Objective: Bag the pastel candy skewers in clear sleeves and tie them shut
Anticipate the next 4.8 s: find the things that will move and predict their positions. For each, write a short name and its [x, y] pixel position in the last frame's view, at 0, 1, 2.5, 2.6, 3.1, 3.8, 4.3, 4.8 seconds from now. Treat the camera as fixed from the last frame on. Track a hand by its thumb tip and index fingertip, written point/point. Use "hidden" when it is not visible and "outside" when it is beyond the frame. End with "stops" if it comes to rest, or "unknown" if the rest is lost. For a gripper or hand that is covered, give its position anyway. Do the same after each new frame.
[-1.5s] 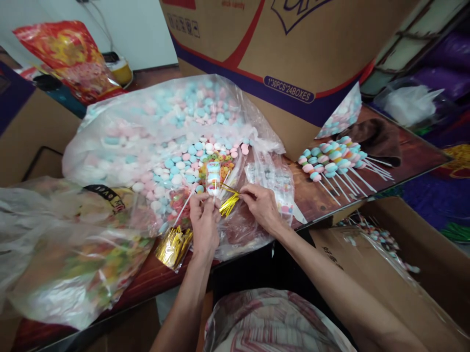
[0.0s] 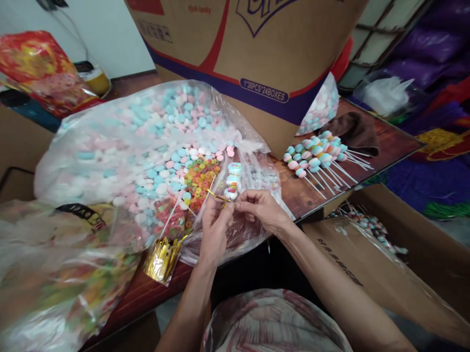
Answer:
sleeved blue and white candy skewer: [233, 183] [266, 184] [310, 187] [308, 180] [452, 201] hidden hidden hidden
gold twist tie: [217, 197] [256, 201] [308, 205] [318, 208] hidden hidden hidden hidden
clear printed sleeve: hidden hidden hidden hidden hidden [259, 186] [288, 180] [294, 192]
left hand: [235, 203]/[230, 201] [258, 201]/[256, 201] [303, 204]/[299, 205] [319, 205]/[313, 205] [295, 199]/[289, 185] [241, 190]/[244, 178] [276, 179]/[276, 179] [304, 193]/[296, 191]
right hand: [233, 203]/[239, 206] [258, 201]/[261, 204] [321, 205]/[313, 212] [335, 208]/[320, 213] [410, 217]/[390, 212] [268, 198]/[266, 201] [308, 191]/[297, 191] [305, 197]/[299, 195]

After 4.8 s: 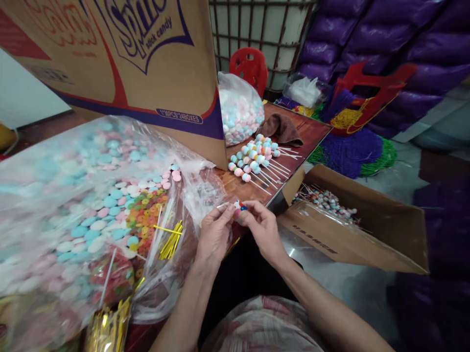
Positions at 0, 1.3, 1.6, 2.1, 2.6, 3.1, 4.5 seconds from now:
clear printed sleeve: [231, 206] [216, 205] [218, 202] [204, 202] [200, 207] [203, 211] [205, 212]
pink and blue candy skewer: [239, 172] [239, 172] [239, 172] [239, 172] [237, 208] [233, 218] [210, 213]
left hand: [237, 206]/[234, 205] [207, 198]/[211, 200] [201, 196]/[202, 203] [189, 199]/[196, 205] [182, 201]/[192, 204] [184, 200]/[195, 212] [198, 198]/[209, 204]
right hand: [240, 209]/[239, 207] [238, 196]/[247, 214] [248, 186]/[249, 204] [254, 180]/[249, 184] [263, 214]/[258, 216] [261, 219]/[256, 222] [243, 233]/[243, 244]

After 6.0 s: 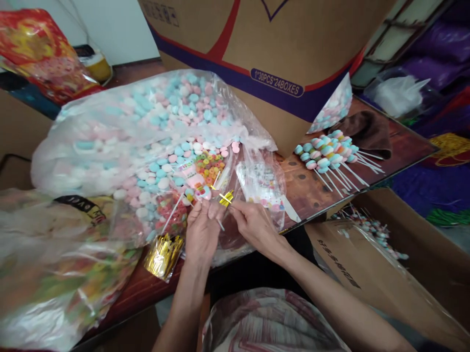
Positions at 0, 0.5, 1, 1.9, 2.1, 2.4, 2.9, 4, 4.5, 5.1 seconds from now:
clear printed sleeve: [197, 186] [206, 176] [265, 179] [283, 180] [282, 181] [289, 183] [283, 180] [319, 186] [454, 210] hidden
pink and blue candy skewer: [198, 187] [207, 178] [264, 180] [282, 181] [282, 182] [288, 183] [282, 181] [321, 188] [458, 211] hidden
gold twist tie: [225, 198] [226, 194] [254, 196] [281, 201] [282, 200] [286, 201] [280, 198] [349, 216] [418, 226] hidden
left hand: [212, 199]/[214, 202] [212, 195]/[211, 204] [253, 197]/[250, 199] [274, 197]/[267, 204] [276, 199]/[269, 203] [280, 201]/[280, 199] [277, 199]/[274, 200] [338, 213]/[327, 219] [314, 199]/[306, 189] [257, 176]/[260, 171]
right hand: [231, 206]/[231, 218] [234, 193]/[229, 197] [259, 203]/[262, 207] [279, 201]/[280, 208] [279, 202]/[286, 209] [282, 202]/[285, 205] [292, 208]/[278, 202] [341, 218]/[330, 225] [395, 224]/[390, 235] [284, 199]/[287, 198]

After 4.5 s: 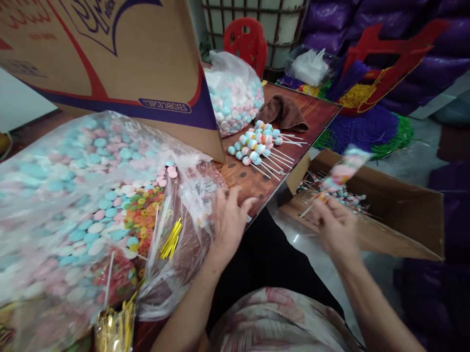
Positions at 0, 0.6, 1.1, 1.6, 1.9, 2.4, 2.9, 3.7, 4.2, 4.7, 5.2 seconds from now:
clear printed sleeve: hidden [214, 200] [214, 200] [216, 200] [221, 199] [212, 210] [215, 212] [208, 213] [206, 214] [201, 219] [201, 224]
left hand: [251, 200]/[243, 193] [193, 201]/[197, 193] [210, 208]/[214, 200] [211, 209]/[215, 201] [211, 206]/[215, 199] [224, 204]/[224, 202] [219, 204]/[216, 204] [216, 205]/[218, 207] [214, 208]/[215, 212] [219, 211]/[219, 214] [213, 211]/[216, 215]
right hand: [314, 198]/[316, 208] [228, 211]/[232, 208] [229, 204]/[231, 204] [229, 203]/[232, 201] [236, 197]/[235, 202] [232, 204]/[235, 198] [231, 205]/[241, 219] [233, 202]/[244, 216] [231, 208]/[236, 213] [228, 210]/[240, 220] [224, 215]/[234, 224]

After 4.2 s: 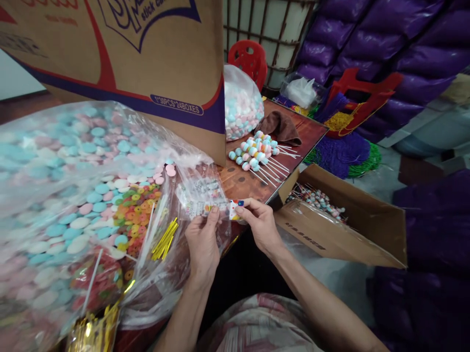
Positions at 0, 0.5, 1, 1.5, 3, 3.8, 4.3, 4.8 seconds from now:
clear printed sleeve: [217, 209] [212, 214] [211, 218] [211, 218] [213, 219] [219, 221] [217, 222] [228, 213]
left hand: [219, 206]/[218, 212] [223, 210]/[221, 214] [217, 210]/[218, 215] [203, 210]/[201, 216] [200, 211]/[205, 218] [213, 212]/[214, 215] [208, 213]/[210, 220] [216, 211]/[210, 227]
right hand: [235, 208]/[238, 214] [232, 210]/[242, 221] [228, 214]/[236, 224] [233, 210]/[236, 225] [233, 215]/[232, 207] [226, 224]/[228, 214] [235, 220]/[233, 222] [245, 212]/[245, 204]

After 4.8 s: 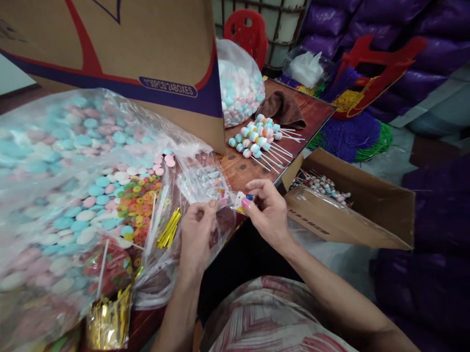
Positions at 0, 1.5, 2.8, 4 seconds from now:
clear printed sleeve: [226, 200] [220, 204] [216, 207] [221, 198]
left hand: [215, 200]/[211, 216] [225, 215]/[226, 198] [214, 209]/[217, 212] [217, 197]/[214, 201]
right hand: [245, 199]/[245, 191] [229, 203]/[225, 210] [228, 206]/[223, 209] [233, 204]/[234, 197]

